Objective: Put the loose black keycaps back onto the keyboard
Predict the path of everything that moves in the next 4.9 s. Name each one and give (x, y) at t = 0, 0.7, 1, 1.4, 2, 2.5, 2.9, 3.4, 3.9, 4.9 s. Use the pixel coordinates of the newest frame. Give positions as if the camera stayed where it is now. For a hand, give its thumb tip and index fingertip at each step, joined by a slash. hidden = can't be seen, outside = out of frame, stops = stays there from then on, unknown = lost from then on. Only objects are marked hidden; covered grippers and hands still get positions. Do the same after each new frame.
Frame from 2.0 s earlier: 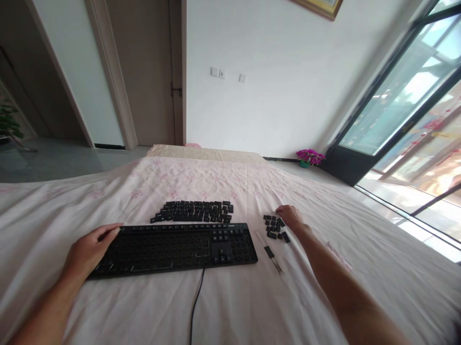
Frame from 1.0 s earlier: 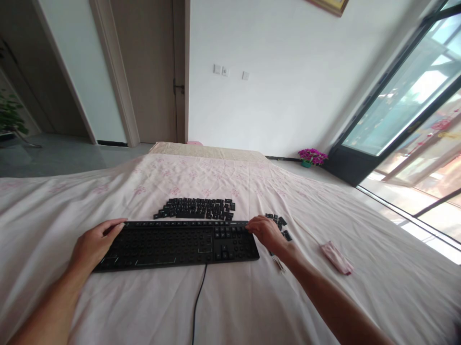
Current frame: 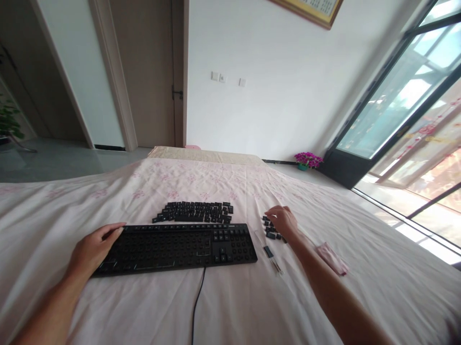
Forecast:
small black keycap: (265, 218) (264, 217) (263, 215) (236, 232) (232, 235) stops
right hand: (270, 215)/(266, 214) (265, 216)/(264, 217) (263, 214)/(262, 218) (237, 234)/(234, 232) (234, 241)/(230, 238) (239, 251)/(227, 238) (256, 248)/(236, 232) (240, 248)/(229, 242) (244, 244)/(231, 239) (273, 217)/(269, 216)

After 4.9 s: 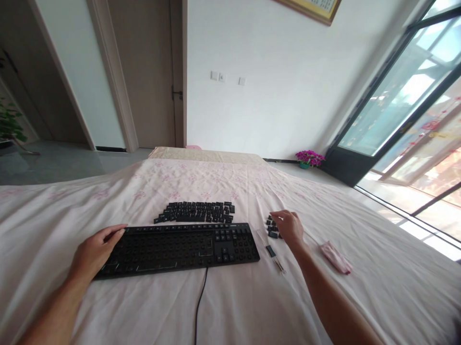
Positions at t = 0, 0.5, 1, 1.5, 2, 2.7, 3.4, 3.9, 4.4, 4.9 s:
small black keycap: hidden (270, 217) (259, 216) (241, 233) stops
right hand: (274, 216)/(270, 215) (272, 217)/(271, 217) (261, 218)/(259, 218) (240, 237)/(239, 237) (240, 236)/(241, 240) (241, 238)/(242, 240) (241, 238)/(242, 242) (243, 235)/(241, 236) (240, 237)/(242, 241) (242, 239)/(241, 241)

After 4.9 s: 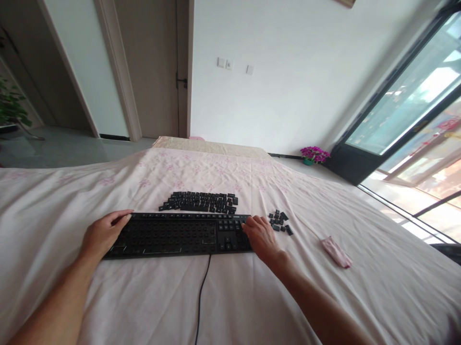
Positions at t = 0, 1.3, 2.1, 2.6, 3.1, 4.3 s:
small black keycap: hidden (278, 212) (250, 226) stops
right hand: (245, 230)/(245, 232) (280, 212)/(278, 212) (252, 228)/(249, 228) (250, 229)/(248, 229) (260, 239)/(245, 226) (291, 220)/(283, 213)

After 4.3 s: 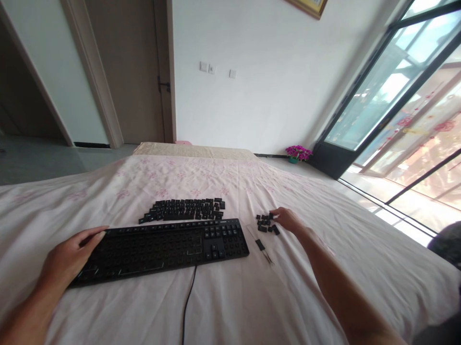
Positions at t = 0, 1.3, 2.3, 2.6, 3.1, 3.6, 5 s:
long black keycap: (272, 216) (273, 216) (243, 233) stops
right hand: (277, 219)/(270, 213) (275, 219)/(272, 212) (246, 239)/(242, 231) (244, 236)/(239, 232) (244, 239)/(237, 236) (243, 239)/(235, 238) (263, 215)/(260, 215)

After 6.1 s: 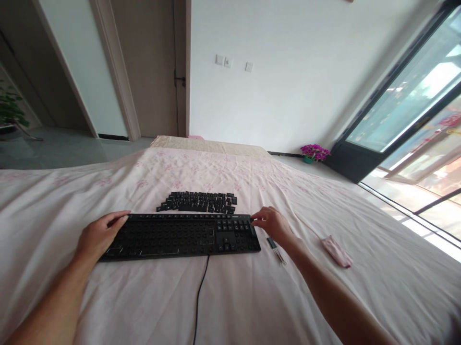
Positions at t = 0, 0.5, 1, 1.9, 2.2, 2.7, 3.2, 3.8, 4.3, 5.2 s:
small black keycap: (252, 218) (237, 233) stops
right hand: (254, 221)/(252, 218) (239, 234)/(237, 234) (240, 233)/(236, 234) (240, 235)/(235, 234) (240, 237)/(234, 235) (239, 235)/(236, 236) (241, 235)/(239, 233) (239, 235)/(238, 235) (241, 236)/(240, 241) (250, 241)/(237, 235)

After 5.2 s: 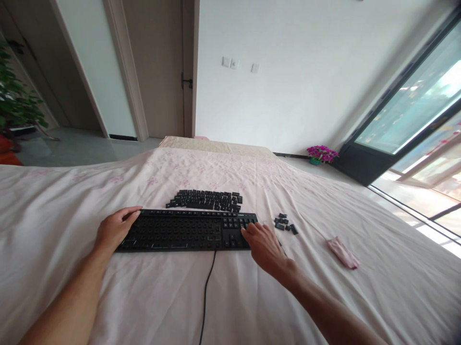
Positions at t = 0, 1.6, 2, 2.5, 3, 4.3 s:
small black keycap: (280, 215) (280, 215) (279, 214) (256, 231) (255, 233) (253, 233)
right hand: (255, 239)/(243, 233) (283, 216)/(281, 215) (281, 215)/(280, 214) (261, 234)/(257, 233) (259, 236)/(260, 239) (286, 213)/(285, 211)

